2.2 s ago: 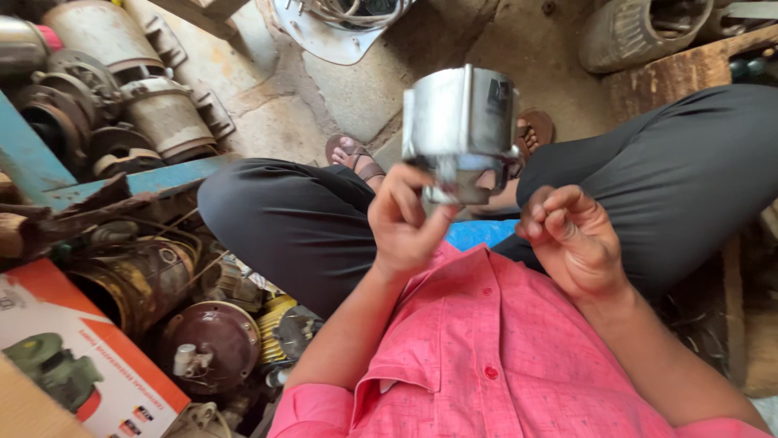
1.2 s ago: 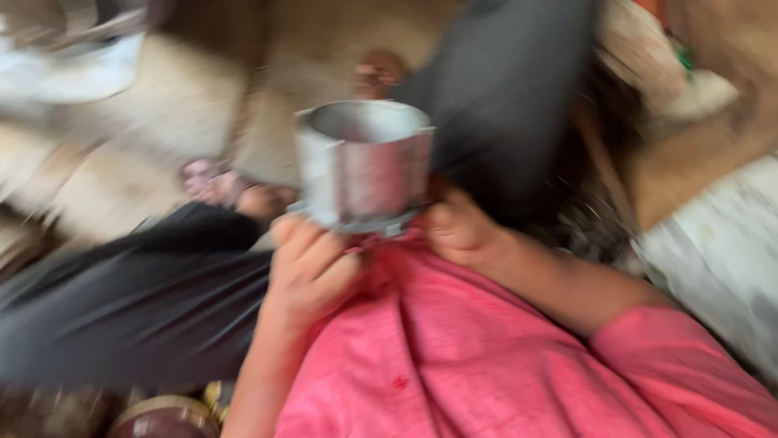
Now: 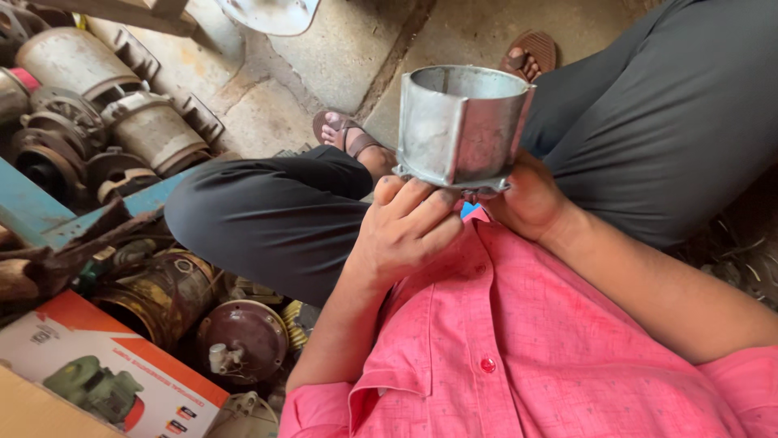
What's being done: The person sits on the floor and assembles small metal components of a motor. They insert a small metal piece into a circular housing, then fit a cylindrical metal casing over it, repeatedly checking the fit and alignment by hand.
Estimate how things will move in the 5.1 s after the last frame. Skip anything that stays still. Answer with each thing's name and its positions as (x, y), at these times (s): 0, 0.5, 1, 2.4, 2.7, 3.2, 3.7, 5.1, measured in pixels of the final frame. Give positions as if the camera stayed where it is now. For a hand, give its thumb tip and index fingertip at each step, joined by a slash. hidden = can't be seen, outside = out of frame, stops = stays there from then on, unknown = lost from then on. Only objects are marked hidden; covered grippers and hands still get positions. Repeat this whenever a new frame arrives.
cylindrical metal motor housing: (462, 131) (427, 120) (451, 115) (483, 85) (486, 86) (486, 81) (487, 81) (487, 89)
left hand: (454, 225)/(452, 222) (441, 188)/(406, 220) (451, 196)/(448, 197) (469, 181)/(461, 183) (466, 179)/(462, 181) (465, 179)/(458, 182) (466, 182)/(462, 182) (465, 193)/(459, 188)
right hand: (489, 157)/(468, 153) (497, 137)/(481, 138) (460, 134)/(460, 117) (520, 120)/(499, 119) (520, 119)/(505, 116) (521, 118)/(497, 112) (520, 118)/(503, 115) (524, 126)/(490, 118)

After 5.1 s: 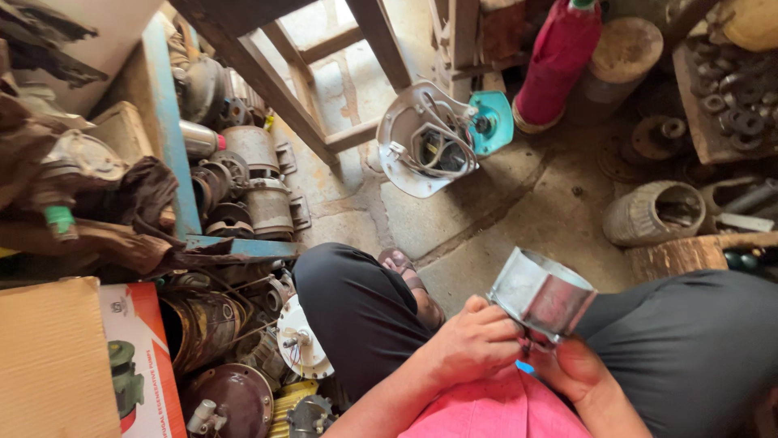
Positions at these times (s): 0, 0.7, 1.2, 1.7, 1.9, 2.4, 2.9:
cylindrical metal motor housing: (542, 296) (543, 302) (540, 305) (539, 304) (534, 299) (520, 294) (506, 294)
left hand: (515, 361)/(514, 354) (522, 355)/(505, 360) (516, 359)/(506, 362) (516, 359)/(503, 360) (517, 350)/(489, 355) (511, 327)/(487, 322) (508, 327)/(487, 319)
right hand: (558, 334)/(531, 318) (571, 357)/(540, 337) (563, 368)/(540, 340) (557, 371)/(540, 347) (555, 361)/(535, 334) (536, 330)/(542, 319) (524, 332)/(531, 322)

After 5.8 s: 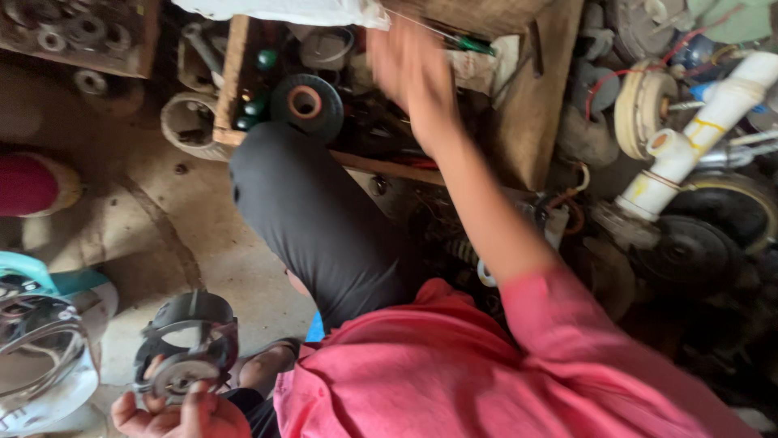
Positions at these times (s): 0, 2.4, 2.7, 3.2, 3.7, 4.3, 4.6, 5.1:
cylindrical metal motor housing: (188, 350) (185, 367) (194, 361) (182, 363) (130, 386) (189, 384) (216, 389) (246, 401)
motor rotor with wide grey fan disc: hidden hidden hidden outside (524, 92) (239, 287) (242, 349) (251, 402)
left hand: (197, 387)/(132, 394) (190, 412)/(183, 408) (206, 413)/(145, 426) (199, 406)/(131, 420) outside outside/(81, 423) outside/(95, 418) outside/(110, 434)

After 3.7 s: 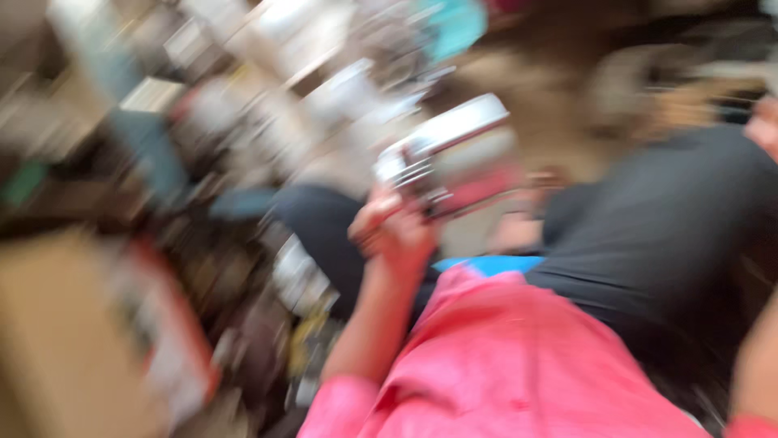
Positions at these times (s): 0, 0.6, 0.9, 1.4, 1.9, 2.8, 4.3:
cylindrical metal motor housing: (450, 158) (504, 203) (516, 226) (506, 254) (513, 256) (409, 163) (432, 158)
motor rotor with wide grey fan disc: outside (602, 203) (544, 231) (504, 258) (506, 260) outside outside
left hand: (392, 202)/(401, 147) (421, 226)/(431, 141) (433, 250)/(441, 148) (418, 268)/(436, 164) (423, 271)/(441, 168) (418, 227)/(391, 144) (401, 187)/(369, 110)
right hand: (732, 158)/(739, 125) (600, 226)/(601, 176) (563, 252)/(563, 217) (540, 279)/(559, 252) (542, 272)/(556, 246) outside outside

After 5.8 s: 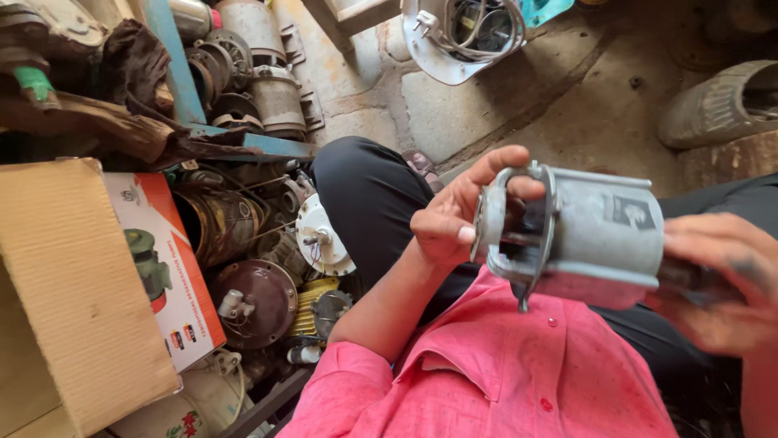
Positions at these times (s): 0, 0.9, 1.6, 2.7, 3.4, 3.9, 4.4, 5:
cylindrical metal motor housing: (574, 235) (580, 268) (567, 274) (580, 270) (563, 279) (545, 282) (453, 205) (510, 172)
dark motor rotor with long shaft and small fan: (681, 275) (691, 288) (669, 300) (538, 276) (523, 285) (648, 297) (749, 316) outside
left hand: (461, 236)/(522, 155) (467, 260)/(532, 193) (459, 263)/(517, 194) (474, 259)/(535, 197) (460, 265)/(506, 214) (479, 239)/(477, 200) (455, 209)/(449, 138) (501, 188)/(485, 125)
right hand: (636, 287)/(664, 240) (637, 309)/(644, 247) (622, 322)/(633, 262) (611, 316)/(619, 259) (604, 322)/(607, 269) (617, 311)/(610, 270) outside outside

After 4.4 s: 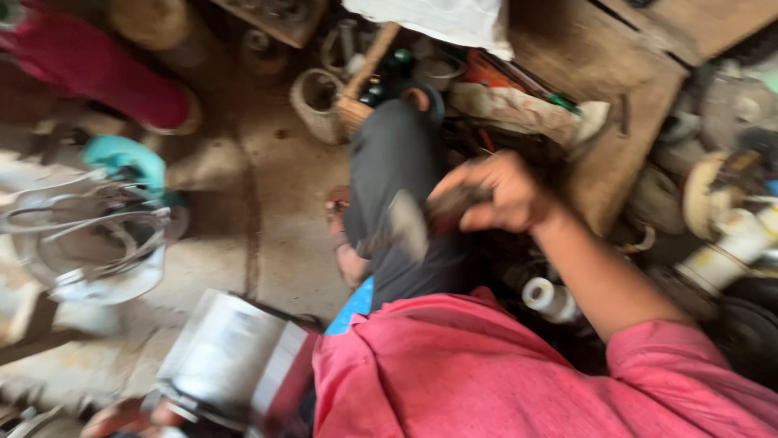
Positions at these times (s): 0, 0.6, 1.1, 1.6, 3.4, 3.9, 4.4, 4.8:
cylindrical metal motor housing: (237, 365) (245, 295) (269, 284) (290, 286) (250, 241) (201, 275) (230, 290) (245, 287)
dark motor rotor with long shaft and small fan: (435, 213) (697, 161) hidden hidden hidden hidden hidden hidden
small dark metal piece: hidden hidden hidden hidden hidden hidden (310, 129) (321, 112)
left hand: (239, 368)/(173, 335) (248, 315)/(187, 294) (269, 296)/(225, 278) (205, 321)/(240, 278) (281, 264)/(259, 261) (206, 327)/(202, 305) (216, 343)/(236, 316) (231, 346)/(251, 314)
right hand: (471, 221)/(448, 195) (669, 160)/(708, 162) (672, 58)/(697, 44) outside (294, 250)/(281, 229) unknown

